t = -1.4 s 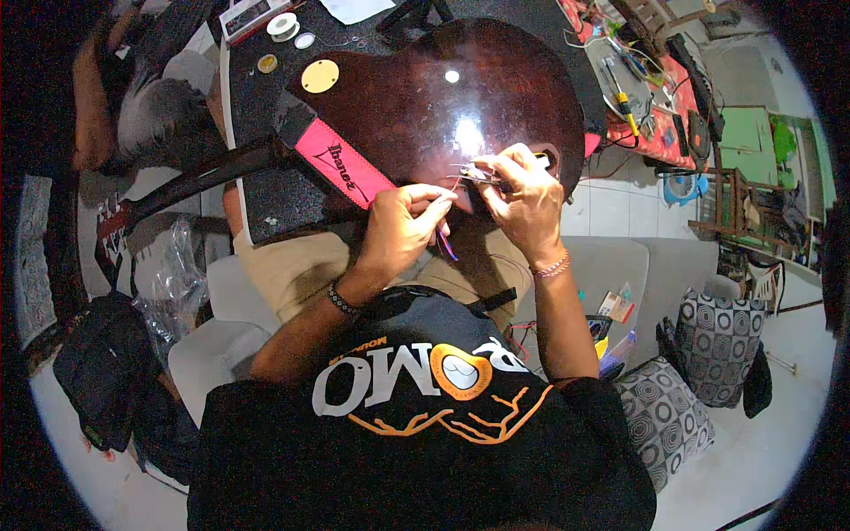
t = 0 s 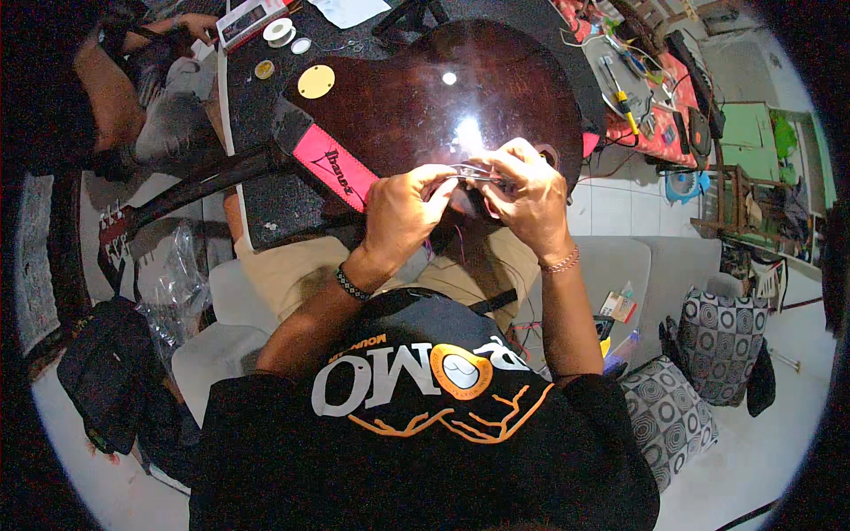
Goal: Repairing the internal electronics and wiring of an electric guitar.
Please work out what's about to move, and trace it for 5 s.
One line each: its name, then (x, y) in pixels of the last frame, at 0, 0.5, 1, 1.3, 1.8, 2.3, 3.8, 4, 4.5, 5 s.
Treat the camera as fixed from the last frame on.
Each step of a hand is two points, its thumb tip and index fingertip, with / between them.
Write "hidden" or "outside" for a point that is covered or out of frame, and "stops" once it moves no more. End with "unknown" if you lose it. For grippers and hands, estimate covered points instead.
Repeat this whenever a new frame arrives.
thin red and blue wire bundle: (433, 243) (432, 245) (430, 239) (434, 237) (435, 236) (442, 237) (432, 222) (432, 222) (433, 228) (434, 229)
small metal wire clippers: (475, 174) (477, 204) (476, 197) (472, 196) (475, 181) (470, 175) (465, 174) (467, 173) (469, 165) (462, 166)
right hand: (481, 180)/(479, 161) (481, 198)/(488, 187) (474, 188)/(483, 181) (471, 186)/(480, 181) (474, 182)/(481, 163) (477, 179)/(476, 156) (471, 182)/(473, 162) (471, 177)/(474, 162) (468, 171)/(472, 159) (476, 173)/(473, 155)

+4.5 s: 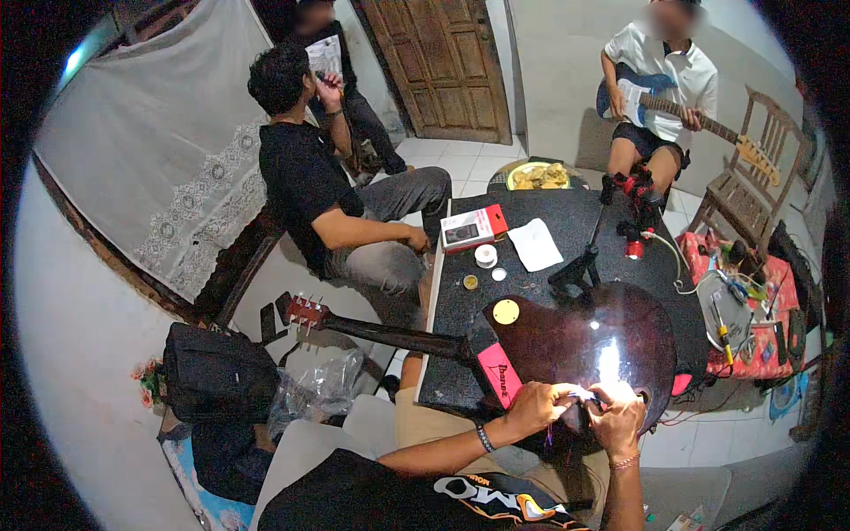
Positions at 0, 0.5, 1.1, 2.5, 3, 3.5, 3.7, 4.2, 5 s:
small metal wire clippers: (584, 396) (581, 396) (585, 389) (613, 405) (665, 444) (633, 520) stops
right hand: (586, 401)/(591, 392) (592, 403)/(593, 390) (586, 400)/(593, 382) (613, 415)/(621, 400) (663, 439)/(666, 434) (634, 516)/(641, 523) (636, 516)/(647, 518) (607, 469)/(625, 458) (613, 450)/(633, 434)

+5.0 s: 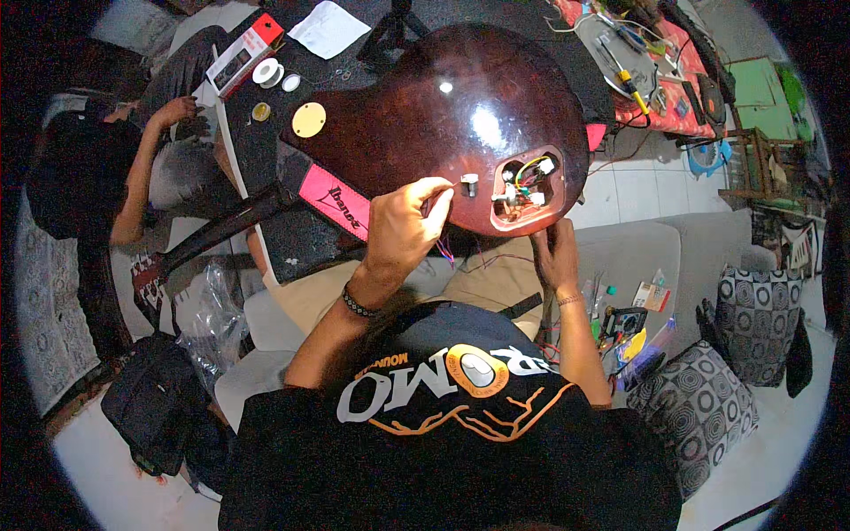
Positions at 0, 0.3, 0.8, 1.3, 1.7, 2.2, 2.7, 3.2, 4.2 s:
thin red and blue wire bundle: (445, 247) (446, 248) (447, 249) (445, 256) (451, 266) (452, 274) (451, 278) (449, 272) (444, 274)
small metal potentiometer: (470, 182) (470, 182) (470, 181) (469, 184) (470, 195) (471, 205) (469, 207) (466, 216) (467, 220)
left hand: (449, 194)/(446, 185) (449, 194)/(446, 184) (450, 194)/(448, 183) (449, 206)/(450, 188) (453, 217)/(452, 201) (453, 222)/(455, 209) (458, 226)/(461, 214) stops
right hand: (535, 227)/(551, 203) (555, 222)/(562, 210) (472, 190)/(479, 167) (472, 193)/(473, 173) (477, 204)/(475, 184) (480, 210)/(479, 193) (474, 211)/(468, 192) (471, 215)/(465, 201) (470, 214)/(462, 197)

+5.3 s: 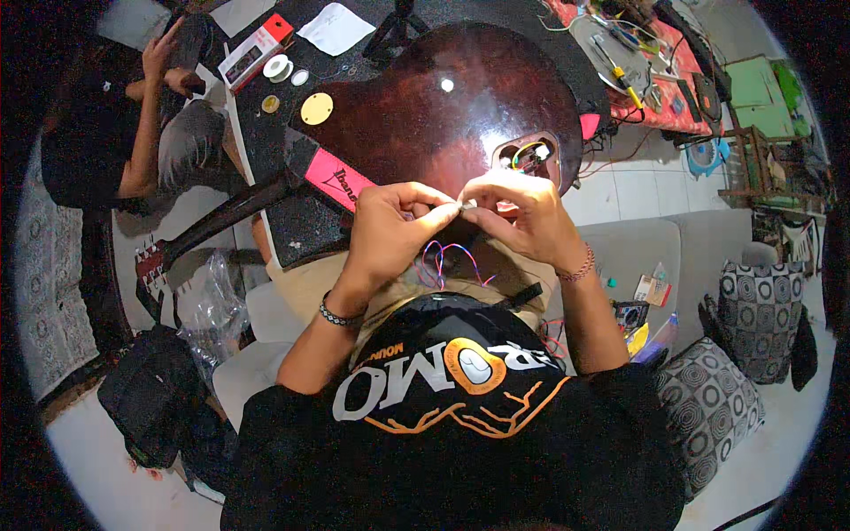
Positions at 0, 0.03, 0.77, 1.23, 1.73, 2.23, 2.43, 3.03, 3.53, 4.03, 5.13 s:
thin red and blue wire bundle: (444, 255) (443, 254) (444, 249) (444, 256) (440, 254) (439, 259) (439, 257) (436, 247) (435, 246) (443, 247) (436, 230)
small metal potentiometer: (467, 206) (467, 207) (465, 211) (461, 214) (465, 210) (465, 212) (464, 210) (459, 193) (468, 186) (478, 194) (471, 182)
left hand: (450, 208)/(448, 204) (451, 208)/(449, 205) (444, 216)/(446, 210) (442, 219)/(443, 215) (451, 216)/(448, 213) (451, 222)/(446, 217) (450, 216)/(447, 213) (451, 199)/(447, 196) (448, 202)/(450, 190) (456, 210)/(457, 198) (459, 186)/(460, 189)
right hand: (469, 211)/(466, 193) (470, 212)/(466, 195) (466, 217)/(461, 209) (465, 225)/(463, 216) (472, 215)/(472, 208) (475, 218)/(471, 206) (475, 214)/(470, 205) (467, 202)/(469, 189) (478, 198)/(476, 183) (484, 203)/(484, 193) (475, 191)/(475, 172)

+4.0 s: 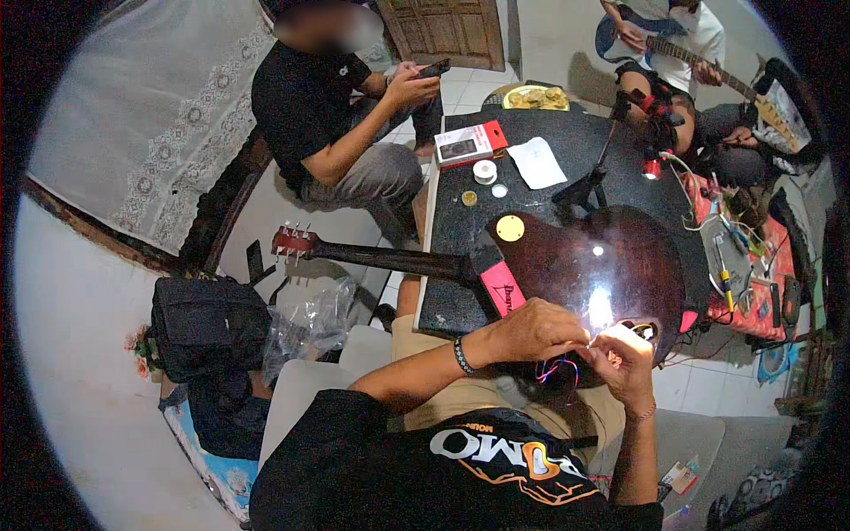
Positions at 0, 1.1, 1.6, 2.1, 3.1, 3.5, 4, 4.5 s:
left hand: (575, 347)/(580, 338) (581, 331)/(579, 333) (579, 333)/(575, 335) (581, 338)/(574, 336) (579, 335)/(575, 333) (588, 334)/(587, 327) stops
right hand: (594, 349)/(597, 342) (591, 338)/(598, 324) (591, 338)/(595, 325) (585, 337)/(588, 333) (593, 332)/(587, 334) (603, 333)/(597, 332) (603, 334)/(596, 335) (594, 329)/(591, 330)

